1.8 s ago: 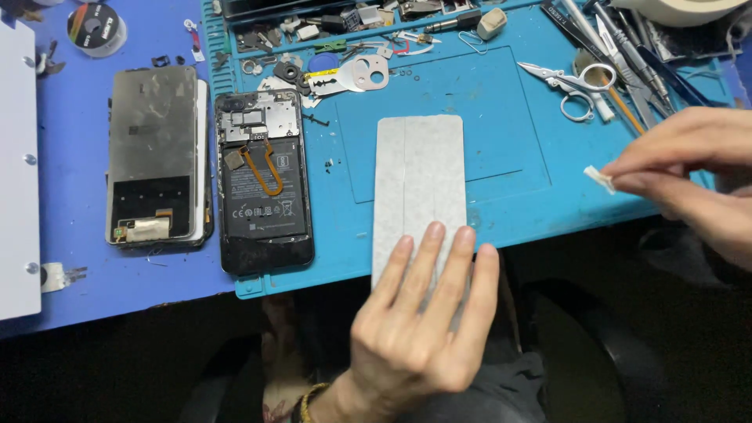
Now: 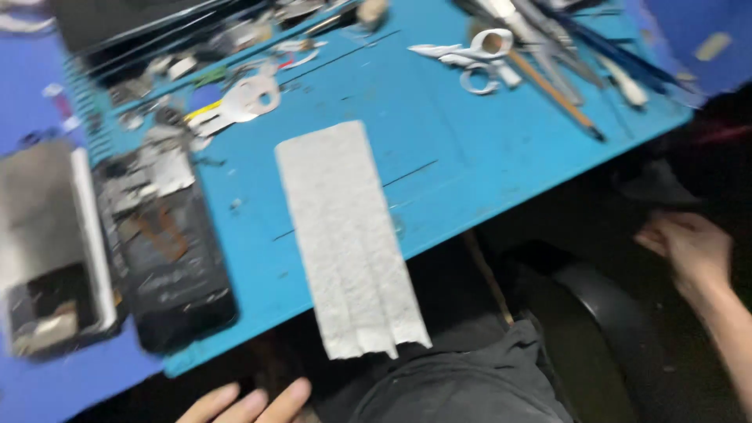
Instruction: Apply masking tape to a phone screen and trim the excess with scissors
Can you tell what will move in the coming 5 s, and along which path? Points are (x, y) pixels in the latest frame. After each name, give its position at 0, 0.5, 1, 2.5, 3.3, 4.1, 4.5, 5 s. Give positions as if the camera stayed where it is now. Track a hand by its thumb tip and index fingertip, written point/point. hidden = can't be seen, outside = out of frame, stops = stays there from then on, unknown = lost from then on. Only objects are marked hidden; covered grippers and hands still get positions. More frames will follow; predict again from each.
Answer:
phone screen covered in masking tape: (349, 235) (349, 235) (254, 236) (402, 269) (422, 203) (457, 229) (459, 233) (464, 236)
small folding metal scissors: (468, 58) (468, 58) (468, 58) (468, 58) (423, 83) (408, 162) (419, 173) (418, 171)
right hand: (650, 222)/(650, 221) outside/(735, 224) (643, 255)/(651, 250) (444, 63)/(426, 17) (451, 84)/(445, 77) (363, 215)/(386, 168) (368, 214)/(389, 166) (371, 216)/(383, 166)

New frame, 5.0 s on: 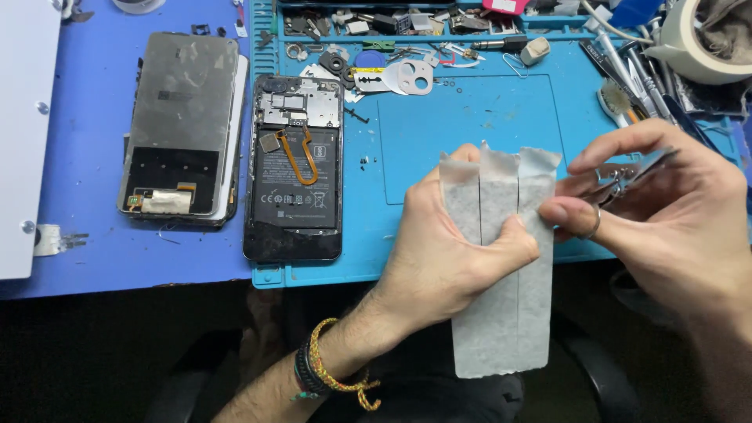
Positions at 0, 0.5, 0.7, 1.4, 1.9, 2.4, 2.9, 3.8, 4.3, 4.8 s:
phone screen covered in masking tape: (501, 270) (504, 253) (504, 272) (497, 271) (494, 273) (494, 273) (496, 273) (497, 276) (494, 279) (491, 278)
small folding metal scissors: (618, 186) (625, 199) (631, 169) (609, 177) (598, 172) (608, 167) (606, 166) (595, 176) stops
left hand: (521, 221)/(496, 208) (535, 212)/(487, 110) (530, 219)/(491, 126) (546, 224)/(513, 138) (538, 227)/(515, 136) (541, 220)/(510, 127) (545, 225)/(509, 125) (545, 231)/(518, 130) (544, 245)/(528, 134) (538, 240)/(521, 128)
right hand: (548, 210)/(585, 169) (552, 203)/(619, 144) (555, 189)/(605, 136) (552, 209)/(581, 121) (539, 212)/(573, 119) (541, 203)/(580, 115) (537, 203)/(573, 114) (544, 219)/(556, 133) (540, 217)/(540, 155) (542, 219)/(546, 162)

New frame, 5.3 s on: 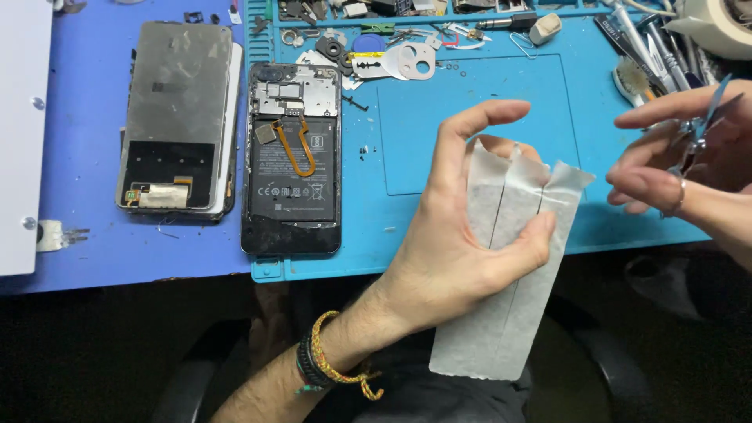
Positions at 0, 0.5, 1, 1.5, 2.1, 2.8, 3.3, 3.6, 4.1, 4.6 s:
phone screen covered in masking tape: (503, 273) (520, 260) (513, 273) (519, 269) (518, 275) (519, 272) (517, 276) (511, 279) (512, 287) (509, 286)
small folding metal scissors: (693, 141) (668, 170) (664, 186) (659, 229) (594, 234) (595, 230) (596, 230) (603, 233) (626, 251) (623, 263)
left hand: (550, 219)/(521, 111) (563, 199)/(536, 118) (549, 195)/(542, 207) (557, 198)/(574, 188) (557, 215)/(565, 204) (561, 213)/(568, 196) (557, 212)/(574, 190) (557, 215)/(572, 198) (572, 239)/(567, 236) (569, 232)/(560, 229)
right hand: (605, 177)/(618, 123) (590, 207)/(616, 141) (591, 224)/(595, 179) (588, 262)/(625, 253) (544, 304)/(637, 262) (546, 308)/(626, 246) (548, 305)/(653, 251) (560, 316)/(680, 251) (599, 334)/(697, 260) (600, 358)/(656, 276)

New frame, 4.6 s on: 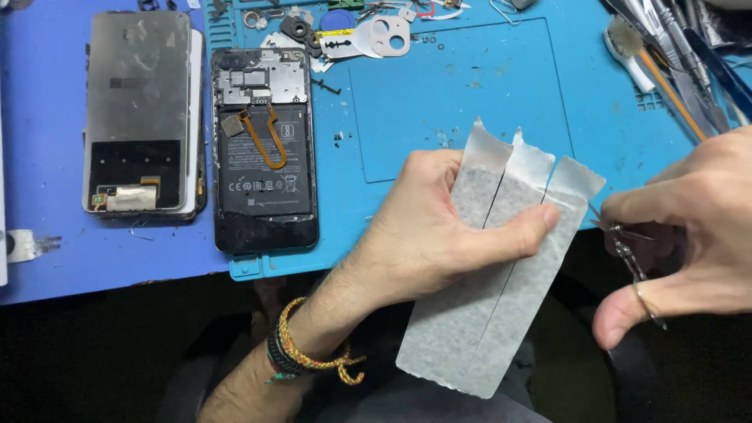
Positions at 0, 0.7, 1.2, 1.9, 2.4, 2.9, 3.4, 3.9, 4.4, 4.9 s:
small folding metal scissors: (619, 241) (609, 234) (621, 233) (653, 206) (633, 240) (625, 233) (624, 222) (620, 205) (641, 195) (636, 215)
left hand: (551, 216)/(543, 212) (556, 230)/(510, 236) (554, 234)/(514, 241) (552, 231)/(511, 239) (555, 231)/(503, 240) (554, 234)/(506, 242) (555, 226)/(510, 237) (554, 215)/(528, 223) (554, 218)/(520, 227) (556, 224)/(522, 234)
right hand: (596, 340)/(654, 253) (591, 338)/(586, 241) (614, 330)/(601, 237) (646, 320)/(675, 229) (631, 348)/(672, 260) (620, 337)/(589, 251) (606, 319)/(670, 221) (623, 298)/(671, 205) (637, 298)/(625, 206) (633, 318)/(630, 238)

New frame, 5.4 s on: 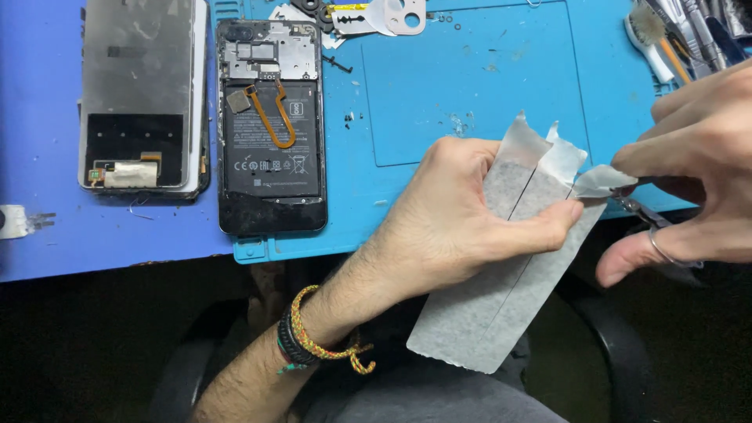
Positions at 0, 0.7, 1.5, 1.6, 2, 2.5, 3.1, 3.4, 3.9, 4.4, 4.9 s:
small folding metal scissors: (627, 203) (631, 189) (631, 198) (637, 201) (648, 205) (626, 201) (620, 192) (634, 180) (655, 177) (631, 191) (616, 199)
square masking tape offcut: hidden hidden hidden hidden hidden hidden hidden (607, 174) (633, 150) (613, 165) (596, 170)
left hand: (574, 211)/(533, 218) (574, 204)/(542, 212) (578, 209)/(536, 221) (579, 209)/(537, 221) (577, 210)/(534, 221) (579, 206)/(538, 217) (576, 211)/(536, 213) (577, 207)/(551, 206) (580, 206)/(555, 202) (590, 220)/(535, 166) (590, 221)/(552, 168)
right hand: (601, 291)/(686, 195) (630, 277)/(682, 186) (604, 289)/(685, 191) (615, 296)/(681, 192) (638, 312)/(677, 228) (600, 289)/(655, 198) (605, 278)/(666, 187) (619, 251)/(669, 171) (643, 273)/(615, 184) (620, 295)/(624, 214) (593, 287)/(628, 210)

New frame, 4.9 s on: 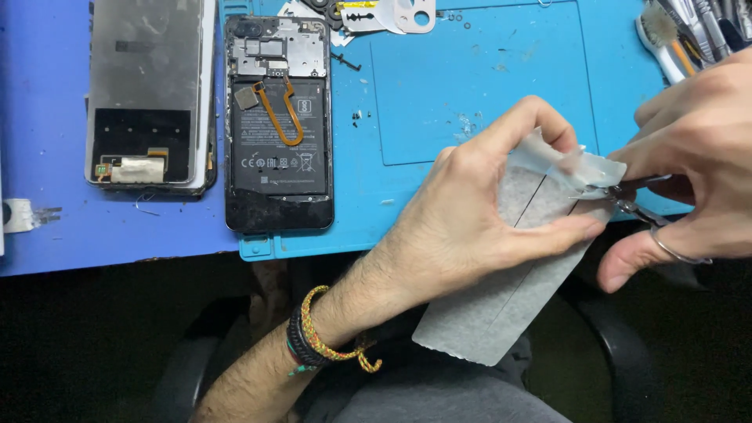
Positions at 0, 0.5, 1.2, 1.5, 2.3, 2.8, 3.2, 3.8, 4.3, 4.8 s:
phone screen covered in masking tape: (515, 258) (509, 261) (509, 257) (510, 259) (510, 258) (508, 263) (513, 279) stops
small folding metal scissors: (623, 200) (617, 199) (618, 186) (676, 187) (626, 198) (615, 203) (618, 210) (623, 214) (650, 195) (652, 192)
square masking tape offcut: (603, 170) (595, 168) (592, 162) (652, 161) (607, 170) (588, 168) (593, 180) (598, 185) (610, 171) (622, 164)
left hand: (601, 222)/(563, 168) (594, 225)/(562, 168) (596, 217)/(555, 168) (599, 222)/(551, 164) (589, 219)/(556, 162) (595, 236)/(560, 117) (603, 258)/(572, 74) (605, 263)/(573, 68) (602, 243)/(554, 60) (600, 238)/(549, 57)
right hand: (599, 288)/(635, 211) (593, 284)/(647, 197) (612, 275)/(648, 190) (670, 288)/(685, 205) (599, 289)/(664, 216) (588, 279)/(652, 195) (617, 312)/(647, 210) (648, 328)/(638, 237) (640, 285)/(703, 206) unknown

